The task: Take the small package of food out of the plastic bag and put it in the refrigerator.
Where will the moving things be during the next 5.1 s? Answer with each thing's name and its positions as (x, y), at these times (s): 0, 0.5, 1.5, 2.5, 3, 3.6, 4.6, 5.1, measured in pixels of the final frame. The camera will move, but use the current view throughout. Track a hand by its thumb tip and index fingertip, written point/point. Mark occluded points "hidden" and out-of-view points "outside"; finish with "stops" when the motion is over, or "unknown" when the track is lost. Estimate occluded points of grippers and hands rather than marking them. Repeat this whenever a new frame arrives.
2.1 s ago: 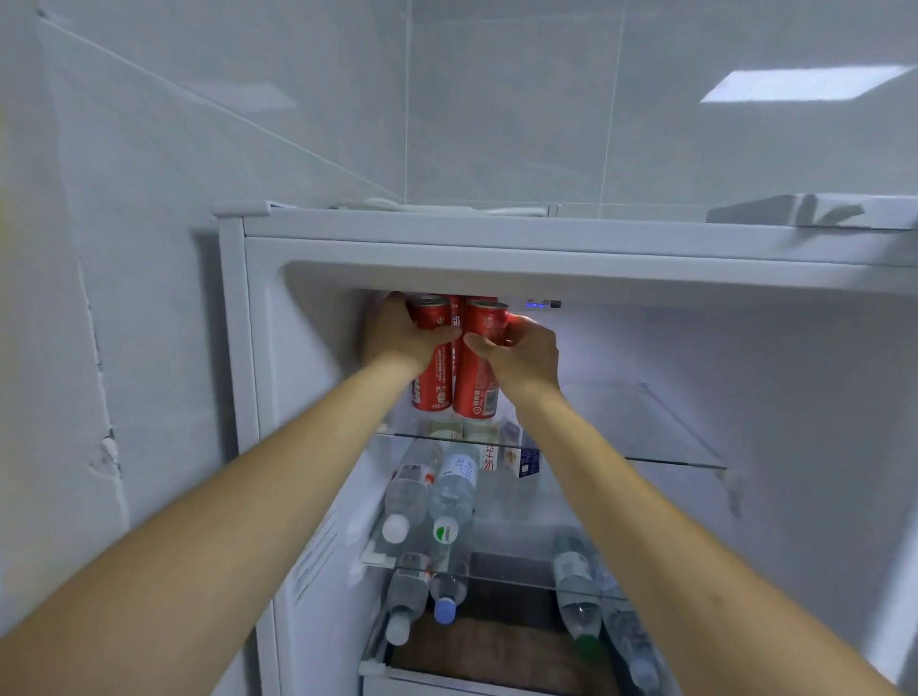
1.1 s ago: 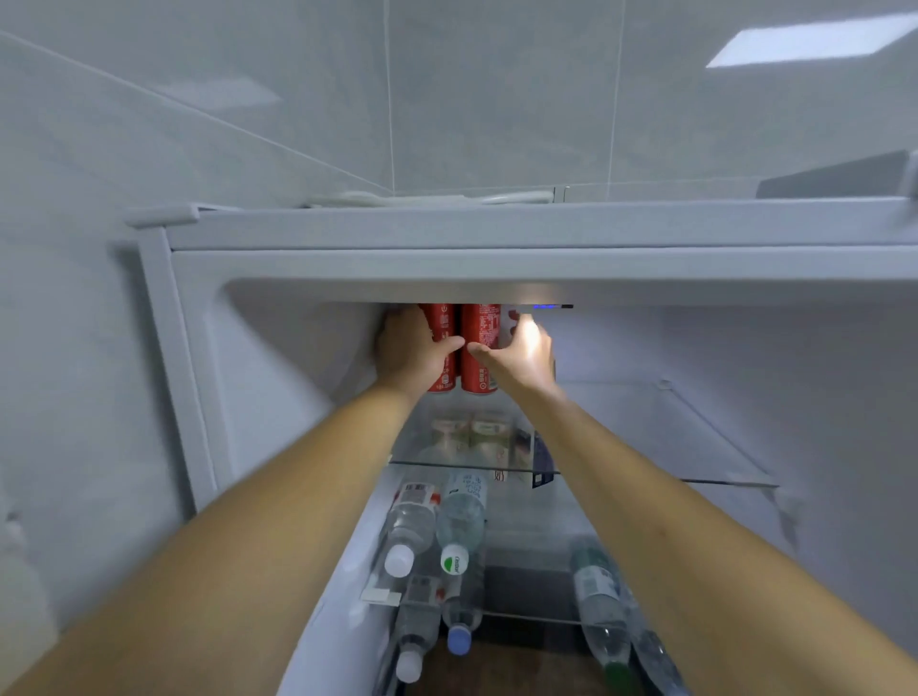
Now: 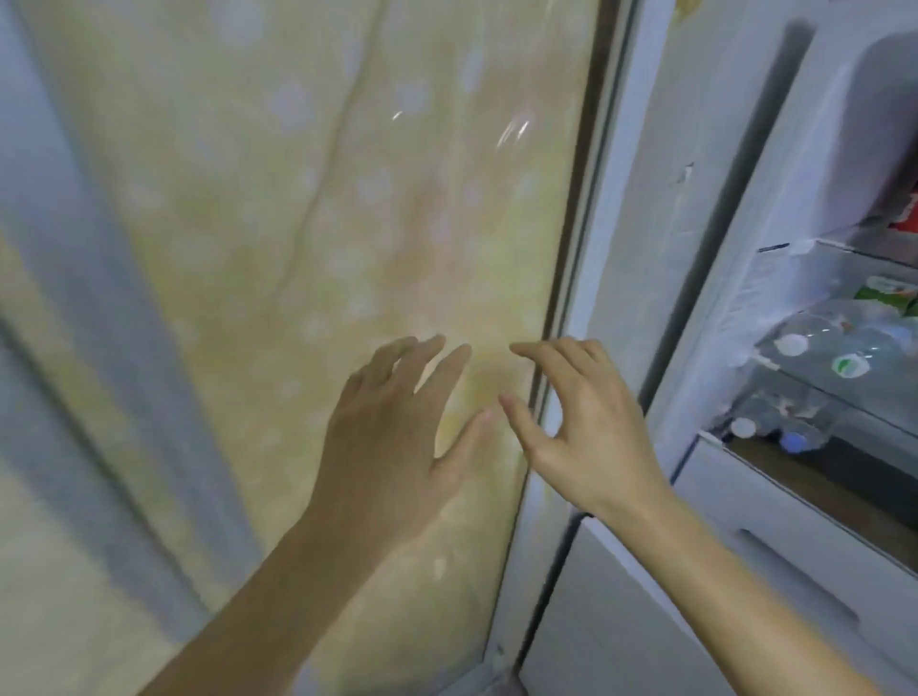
right hand: (507, 393)/(515, 351) outside unknown

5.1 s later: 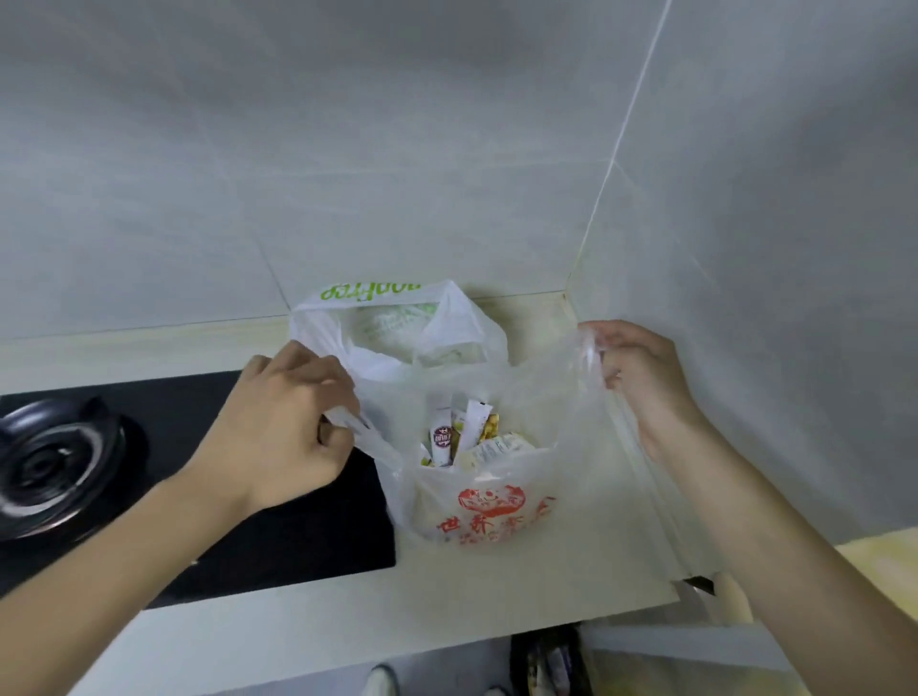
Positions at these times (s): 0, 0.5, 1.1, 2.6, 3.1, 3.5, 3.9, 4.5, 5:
translucent plastic bag with red print: (480, 452) (470, 453) (481, 445) (472, 475) (484, 480) stops
beige food packet with barcode: (502, 451) (502, 451) (502, 451) (502, 451) (502, 451) (502, 451) (512, 453) (528, 457) (540, 412)
left hand: (328, 429)/(350, 423) (448, 400)/(448, 386) (396, 388)/(419, 373) (400, 516)/(416, 431) (425, 513)/(438, 416) (427, 502)/(437, 426) (428, 460)/(440, 436) (501, 467)/(485, 444) (501, 429)/(488, 411)
right hand: (601, 365)/(576, 334) (512, 418)/(491, 417) (561, 389)/(525, 377) (528, 474)/(549, 440) (524, 491)/(515, 407) (536, 479)/(496, 420) (479, 478)/(454, 446) (537, 448)/(524, 446) (569, 393)/(570, 398)

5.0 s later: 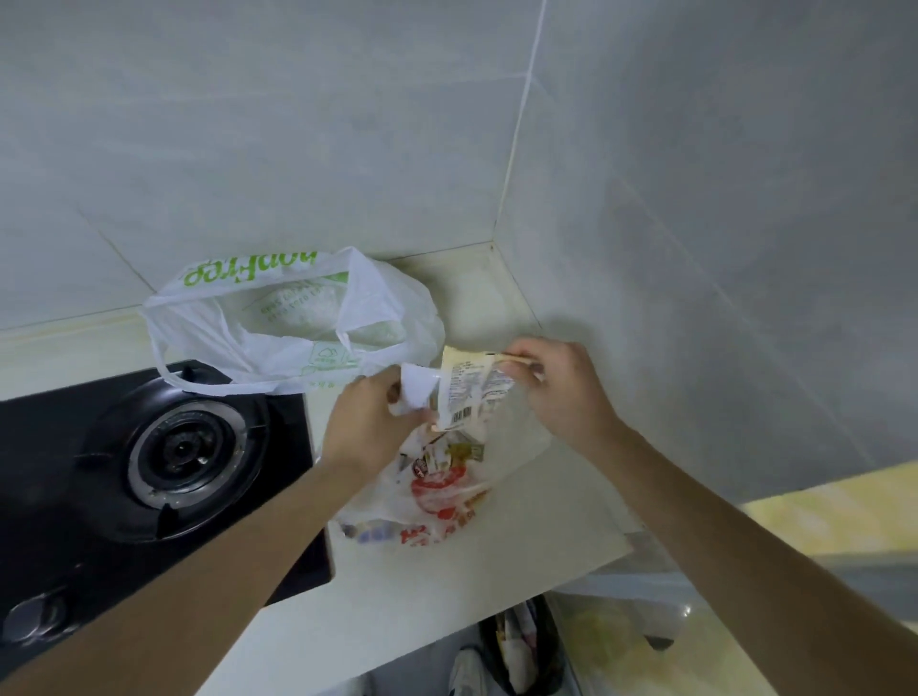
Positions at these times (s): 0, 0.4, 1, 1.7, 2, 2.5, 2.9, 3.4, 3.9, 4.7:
beige food packet with barcode: (475, 387) (712, 365) hidden hidden hidden hidden hidden hidden hidden hidden
slim white snack packet: (417, 387) (530, 340) hidden hidden hidden hidden hidden hidden hidden hidden
left hand: (432, 413)/(416, 393) (553, 369)/(536, 326) unknown
right hand: (505, 363)/(507, 368) (820, 359)/(813, 376) unknown

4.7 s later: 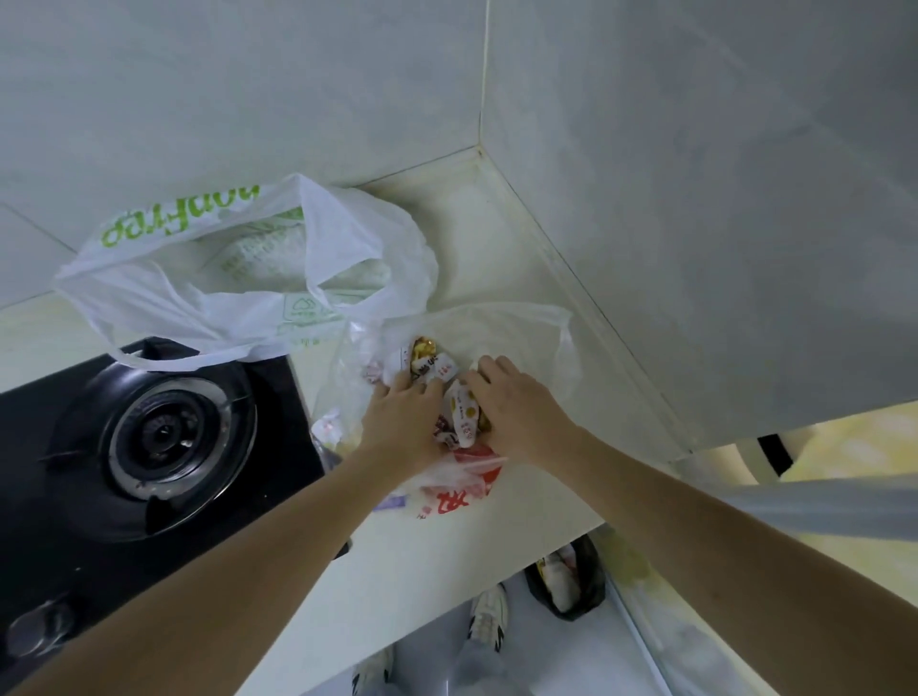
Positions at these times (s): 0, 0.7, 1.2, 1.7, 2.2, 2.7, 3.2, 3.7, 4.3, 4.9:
slim white snack packet with brown logo: hidden (424, 371) (750, 491) hidden hidden hidden hidden hidden hidden hidden
yellow and white snack packet: (463, 412) (488, 367) hidden hidden hidden hidden hidden hidden hidden hidden
left hand: (455, 441)/(438, 396) (436, 373)/(421, 388) unknown
right hand: (479, 436)/(470, 387) (449, 384)/(481, 369) unknown

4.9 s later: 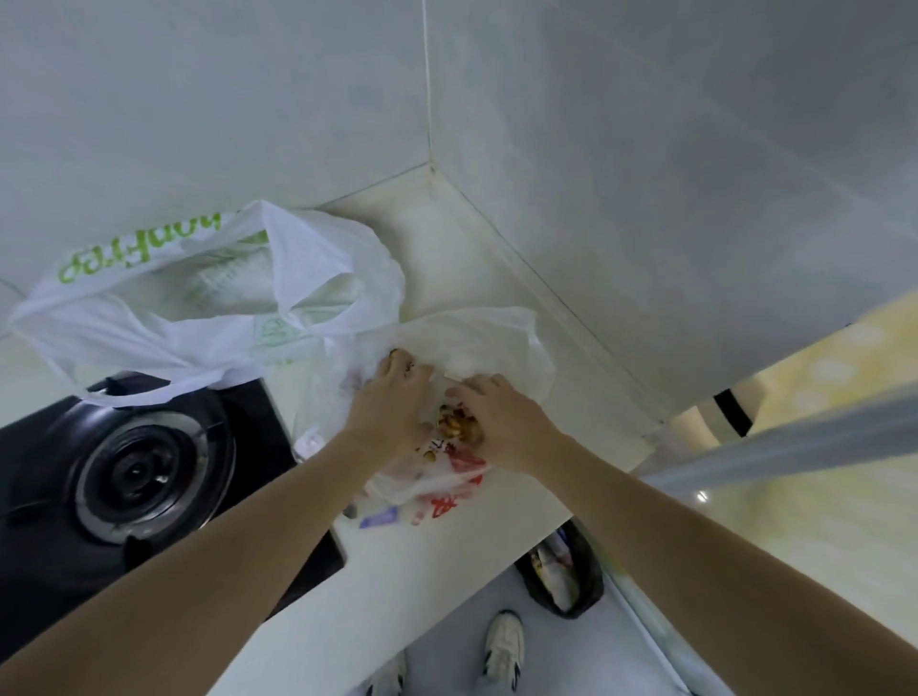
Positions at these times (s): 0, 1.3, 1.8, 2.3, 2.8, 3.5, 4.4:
left hand: (432, 429)/(429, 371) (449, 263)/(483, 267) unknown
right hand: (472, 441)/(451, 395) (590, 387)/(620, 317) unknown

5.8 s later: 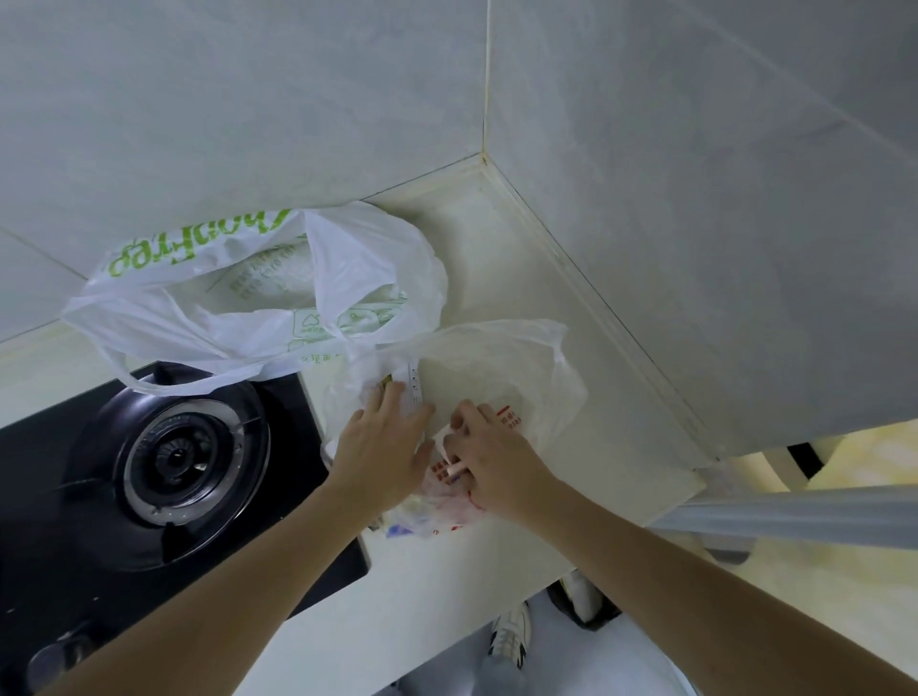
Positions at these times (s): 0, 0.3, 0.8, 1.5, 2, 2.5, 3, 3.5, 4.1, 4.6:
slim white snack packet: (406, 379) (409, 366) (439, 365) hidden hidden hidden hidden hidden hidden hidden
left hand: (428, 445)/(423, 413) (418, 411)/(426, 371) (424, 408)/(457, 369) unknown
right hand: (469, 474)/(460, 461) (457, 467)/(436, 428) (473, 433)/(460, 406) unknown

